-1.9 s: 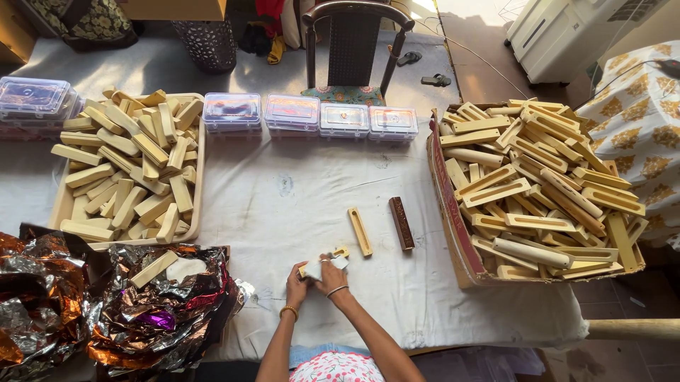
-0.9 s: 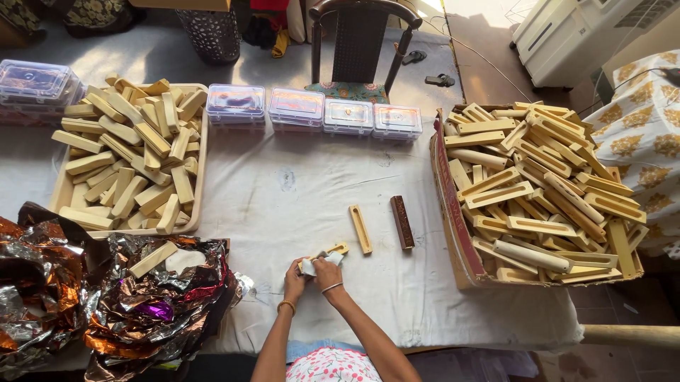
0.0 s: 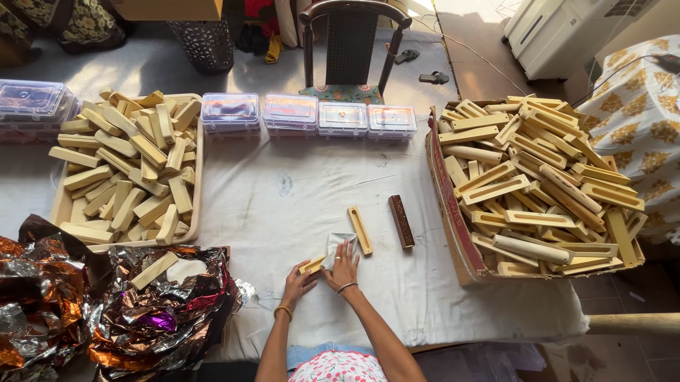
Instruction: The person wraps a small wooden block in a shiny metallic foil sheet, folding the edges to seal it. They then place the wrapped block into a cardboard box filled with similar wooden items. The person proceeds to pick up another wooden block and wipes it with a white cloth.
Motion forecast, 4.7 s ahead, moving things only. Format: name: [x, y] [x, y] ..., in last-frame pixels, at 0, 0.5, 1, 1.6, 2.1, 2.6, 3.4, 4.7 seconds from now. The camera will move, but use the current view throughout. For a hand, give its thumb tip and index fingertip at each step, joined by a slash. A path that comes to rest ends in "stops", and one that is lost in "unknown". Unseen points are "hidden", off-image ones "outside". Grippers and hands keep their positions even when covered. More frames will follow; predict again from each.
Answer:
small white-grey wiping cloth: [340, 248] [330, 250] [315, 256] [339, 251] [316, 266] [305, 273] hidden [325, 252]
left hand: [312, 271]/[311, 260] [290, 263]/[310, 262] [289, 262]/[306, 261] [287, 262]/[310, 261] [286, 263]/[303, 264] [289, 263]/[310, 265] [292, 262]/[304, 262] [295, 266]/[303, 262]
right hand: [324, 267]/[341, 241] [324, 266]/[320, 248] [310, 275]/[309, 253] [331, 259]/[328, 246] [318, 269]/[312, 259] [305, 284]/[315, 257] [299, 283]/[298, 259] [323, 256]/[328, 239]

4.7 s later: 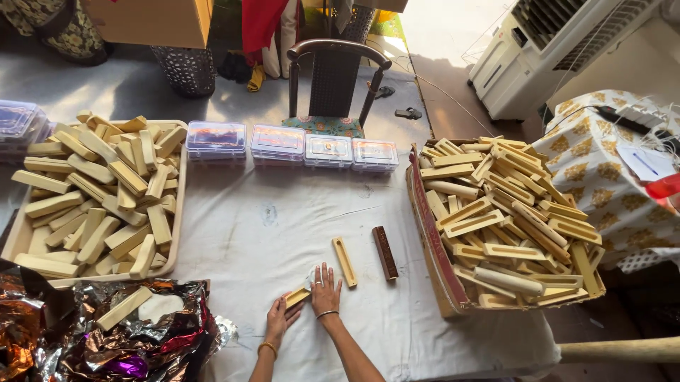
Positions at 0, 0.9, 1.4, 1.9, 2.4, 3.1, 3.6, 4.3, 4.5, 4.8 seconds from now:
small white-grey wiping cloth: [316, 278] [291, 292] [314, 278] [310, 285] [288, 298] [293, 291] [307, 285] [321, 279] [323, 276] [291, 292]
right hand: [313, 283]/[319, 265] [291, 297]/[299, 274] [307, 285]/[314, 263] [305, 292]/[305, 270] [284, 308]/[283, 286] [293, 300]/[291, 279] [302, 291]/[313, 272] [323, 285]/[314, 278] [319, 286]/[320, 276] [295, 294]/[290, 282]

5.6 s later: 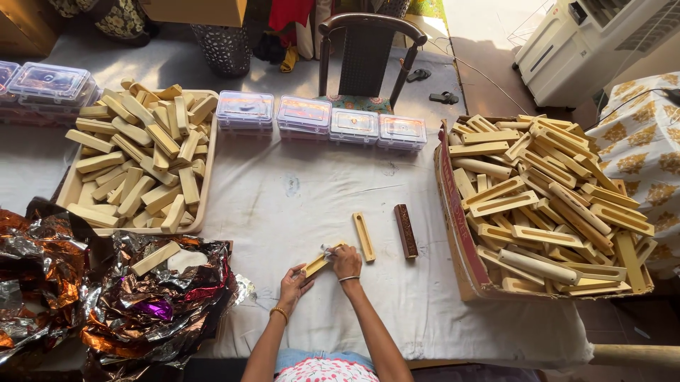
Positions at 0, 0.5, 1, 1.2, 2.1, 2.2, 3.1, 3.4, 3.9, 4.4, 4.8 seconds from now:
small white-grey wiping cloth: [329, 253] [329, 253] [334, 251] [335, 248] [318, 261] [331, 248] [339, 246] [317, 256] [324, 250] [308, 262] [301, 271]
right hand: [330, 254]/[330, 250] [330, 255]/[329, 249] [335, 252]/[334, 247] [336, 251]/[335, 245] [321, 263]/[320, 256] [333, 251]/[332, 244] [341, 250]/[343, 244] [319, 277]/[311, 255] [329, 255]/[324, 241] [310, 265]/[309, 254] [309, 284]/[293, 270]

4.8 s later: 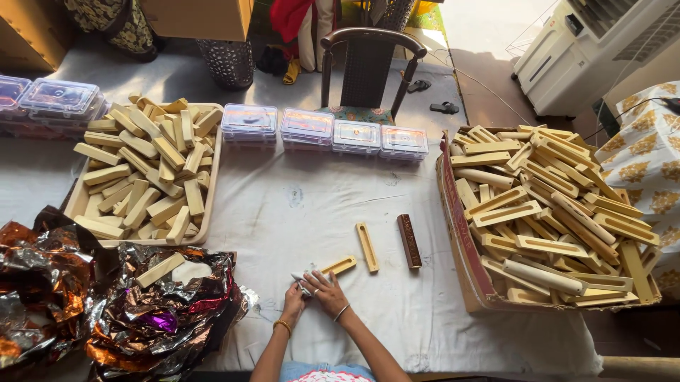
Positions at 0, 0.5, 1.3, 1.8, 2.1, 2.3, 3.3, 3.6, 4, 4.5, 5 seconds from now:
slotted light wooden block: [331, 271] [333, 270] [333, 267] [339, 264] [335, 268] [339, 267] [344, 264] [342, 266] [344, 267] [336, 272] [338, 275]
small white-grey wiping cloth: [308, 281] [348, 259] [347, 256] [342, 254] [349, 256] [328, 271] [330, 265] [321, 268] [323, 271] [358, 256] [345, 258]
left hand: [304, 277]/[309, 272] [309, 279]/[315, 272] [308, 274]/[317, 270] [306, 273]/[318, 269] [306, 274]/[317, 270] [302, 272]/[315, 272] [308, 277]/[319, 274] [316, 279]/[319, 275] [321, 282]/[317, 272] [319, 286]/[317, 277] [319, 287]/[319, 277]
right hand: [316, 294]/[300, 280] [347, 273]/[345, 251] [336, 266]/[341, 248] [331, 276]/[333, 253] [321, 273]/[338, 250] [301, 287]/[316, 267] [320, 280]/[324, 266] [323, 270]/[326, 268] [324, 281]/[317, 268] [342, 269]/[340, 257] [338, 276]/[334, 263]

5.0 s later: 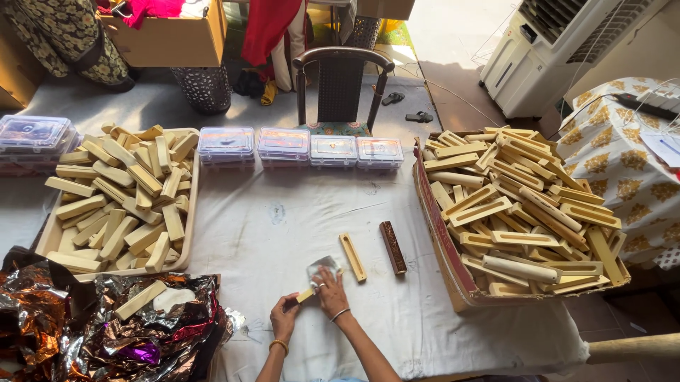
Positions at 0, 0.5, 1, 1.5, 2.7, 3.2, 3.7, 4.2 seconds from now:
small white-grey wiping cloth: [322, 271] [333, 269] [302, 289] [331, 268] [287, 288] [323, 271] [294, 282] [324, 275]
left hand: [298, 303]/[297, 293] [295, 293]/[293, 291] [292, 291]/[293, 288] [285, 296]/[293, 289] [276, 294]/[290, 292] [287, 295]/[294, 293] [288, 296]/[283, 284] [292, 297]/[288, 290]
right hand: [316, 289]/[311, 276] [324, 280]/[324, 275] [293, 304]/[292, 294] [324, 280]/[324, 267] [289, 309]/[282, 290] [321, 283]/[318, 268] [293, 296]/[287, 280] [318, 284]/[316, 274]

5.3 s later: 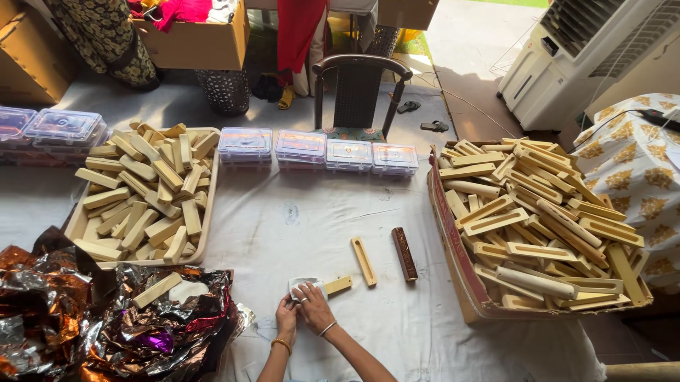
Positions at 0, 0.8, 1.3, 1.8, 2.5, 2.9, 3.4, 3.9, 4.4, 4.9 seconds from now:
slotted light wooden block: [327, 289] [332, 289] [339, 303] [325, 282] [336, 294] [338, 296] [339, 296] [333, 293] [330, 287] [341, 302]
small white-grey wiping cloth: [305, 289] [309, 288] [348, 270] [316, 278] [353, 279] [351, 279] [360, 280] [347, 274] [347, 281] [352, 281]
left hand: [300, 296]/[294, 284] [291, 294]/[298, 290] [333, 306]/[332, 307] [311, 287]/[319, 299] [324, 289]/[327, 307] [339, 310]/[330, 304] [336, 308]/[328, 291] [336, 301]/[330, 299] [326, 287]/[340, 304] [336, 299]/[342, 324]
right hand: [298, 306]/[293, 288] [315, 309]/[298, 291] [334, 286]/[340, 270] [310, 285]/[314, 288] [349, 270]/[351, 273] [351, 269]/[350, 276] [369, 268]/[351, 275] [357, 265]/[344, 267] [358, 276]/[339, 269] [357, 269]/[351, 270]

